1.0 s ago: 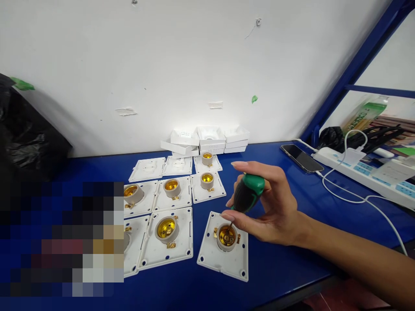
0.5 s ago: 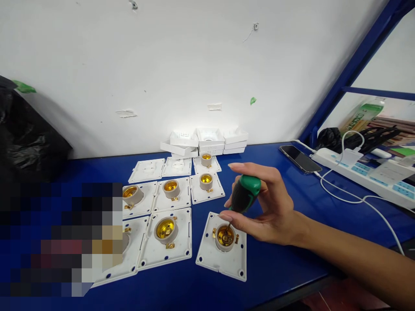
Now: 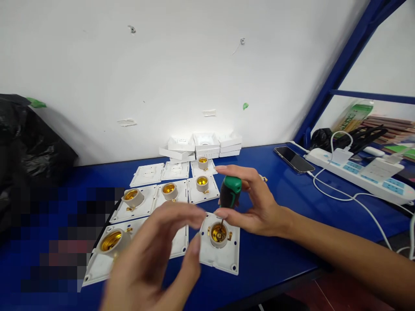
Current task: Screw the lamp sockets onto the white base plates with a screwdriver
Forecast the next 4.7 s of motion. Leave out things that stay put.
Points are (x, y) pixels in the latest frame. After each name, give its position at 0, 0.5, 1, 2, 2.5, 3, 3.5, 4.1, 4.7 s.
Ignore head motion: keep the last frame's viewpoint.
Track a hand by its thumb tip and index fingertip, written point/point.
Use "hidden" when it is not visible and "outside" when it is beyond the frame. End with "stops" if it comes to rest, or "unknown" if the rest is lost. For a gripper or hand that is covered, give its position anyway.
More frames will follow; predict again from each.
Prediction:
green and black screwdriver: (229, 195) (226, 197) (233, 199) (231, 197) (223, 196) (223, 197) (230, 198) (224, 205) (222, 202)
left hand: (191, 239)/(191, 223) (229, 241)/(229, 220) (221, 242)/(223, 228) (222, 243)/(224, 231) (224, 244)/(223, 233) (223, 246)/(223, 236) (223, 244)/(224, 232) (222, 243)/(221, 235) (222, 243)/(221, 238)
right hand: (216, 220)/(218, 170) (220, 219)/(219, 176) (219, 220)/(233, 174) (221, 213)/(227, 173) (231, 203)/(220, 168) (227, 215)/(219, 169) (221, 211)/(223, 179) (220, 223)/(215, 180) (219, 224)/(213, 179)

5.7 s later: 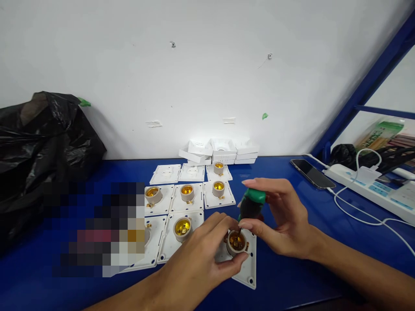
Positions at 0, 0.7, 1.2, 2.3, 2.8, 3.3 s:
green and black screwdriver: (251, 206) (256, 203) (255, 207) (247, 180) (240, 176) (234, 173)
white plate with brass lamp socket: (236, 247) (236, 246) (235, 247) (235, 238) (226, 225) (223, 223)
left hand: (238, 251)/(239, 243) (239, 251)/(242, 240) (238, 251)/(239, 242) (237, 234)/(239, 230) (234, 216)/(226, 211) (192, 178)/(191, 172)
right hand: (240, 226)/(245, 184) (242, 217)/(264, 183) (245, 225)/(257, 194) (238, 174)/(239, 165) (235, 164)/(232, 159) (229, 168)/(226, 162)

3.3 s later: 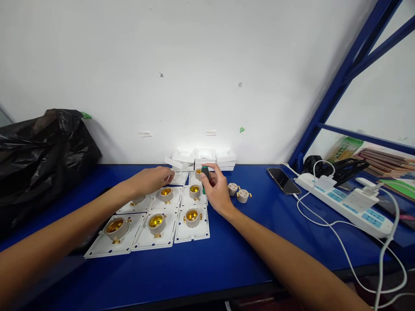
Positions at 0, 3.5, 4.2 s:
empty white base plate: (156, 179) (232, 254) (232, 254)
left hand: (174, 183)/(174, 177) (173, 181)/(176, 180) (182, 178)/(186, 177)

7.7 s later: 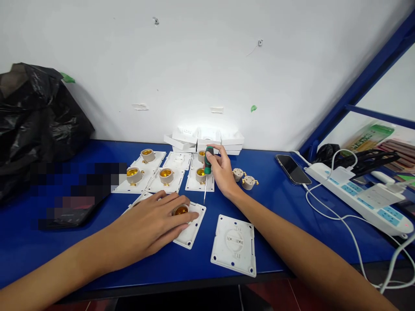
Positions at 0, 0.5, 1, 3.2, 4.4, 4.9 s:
white plate with brass lamp socket: (184, 218) (163, 207) hidden (152, 209) (154, 210) (163, 190)
white plate with brass lamp socket: (137, 207) hidden hidden (110, 210) stops
white plate with brass lamp socket: (166, 178) (166, 178) (166, 178) (166, 178) (166, 178) (172, 167)
empty white base plate: (178, 161) (178, 161) (178, 161) (181, 158) (197, 219) (197, 219)
left hand: (184, 222)/(200, 220) (164, 213)/(182, 205) unknown

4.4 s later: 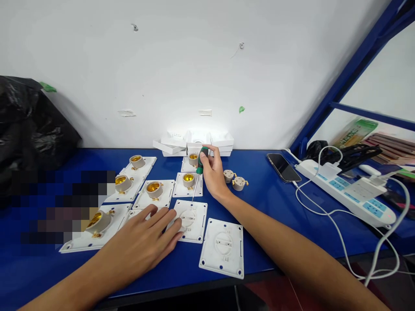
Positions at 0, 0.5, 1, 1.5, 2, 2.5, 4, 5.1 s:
green and black screwdriver: (202, 163) (200, 163) (201, 163) (200, 167) (196, 168) (192, 174) (190, 176) (195, 176)
white plate with brass lamp socket: (144, 218) (152, 197) (150, 191) stops
white plate with brass lamp socket: (154, 192) (159, 173) (162, 167) stops
empty white base plate: (222, 246) (222, 246) (222, 246) (222, 246) (222, 246) (222, 246) (222, 252) (208, 243)
empty white base plate: (189, 220) (189, 220) (189, 220) (189, 220) (189, 220) (189, 220) (189, 220) (166, 224)
left hand: (178, 229)/(180, 227) (183, 196)/(181, 196) (187, 200)/(187, 198) (183, 201)/(185, 200) (182, 202)/(183, 204) (182, 207)/(180, 211) (192, 284)/(209, 252) (186, 268)/(186, 252)
right hand: (199, 152)/(201, 148) (200, 152)/(201, 149) (200, 152)/(202, 149) (199, 155)/(200, 152) (193, 161)/(192, 156) (186, 166)/(184, 164) (182, 169)/(181, 165) (188, 168)/(188, 162)

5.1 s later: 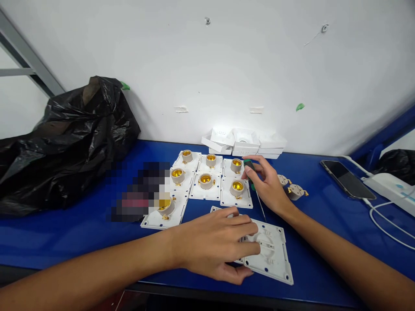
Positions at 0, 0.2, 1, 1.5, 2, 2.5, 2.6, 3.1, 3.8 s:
green and black screwdriver: (250, 175) (262, 168) (274, 166) (302, 153) (298, 156) (291, 158) (301, 153) (306, 151) (297, 177)
empty white base plate: (267, 250) (261, 241) (243, 235) (245, 229) (247, 230) (249, 232) (245, 232) stops
empty white base plate: (224, 220) (219, 218) (205, 213) (200, 213) stops
left hand: (251, 272)/(248, 254) (247, 262)/(245, 251) (243, 262)/(231, 245) (245, 258)/(233, 241) (247, 258)/(236, 244) (249, 251)/(240, 248) (249, 247)/(236, 247) (247, 245)/(238, 249) (246, 245)/(238, 247)
right hand: (245, 167)/(242, 160) (259, 159)/(255, 150) (270, 157)/(269, 146) (298, 145)/(301, 133) (292, 150)/(293, 140) (283, 153)/(284, 146) (293, 147)/(295, 141) (297, 145)/(297, 140) (284, 167)/(284, 168)

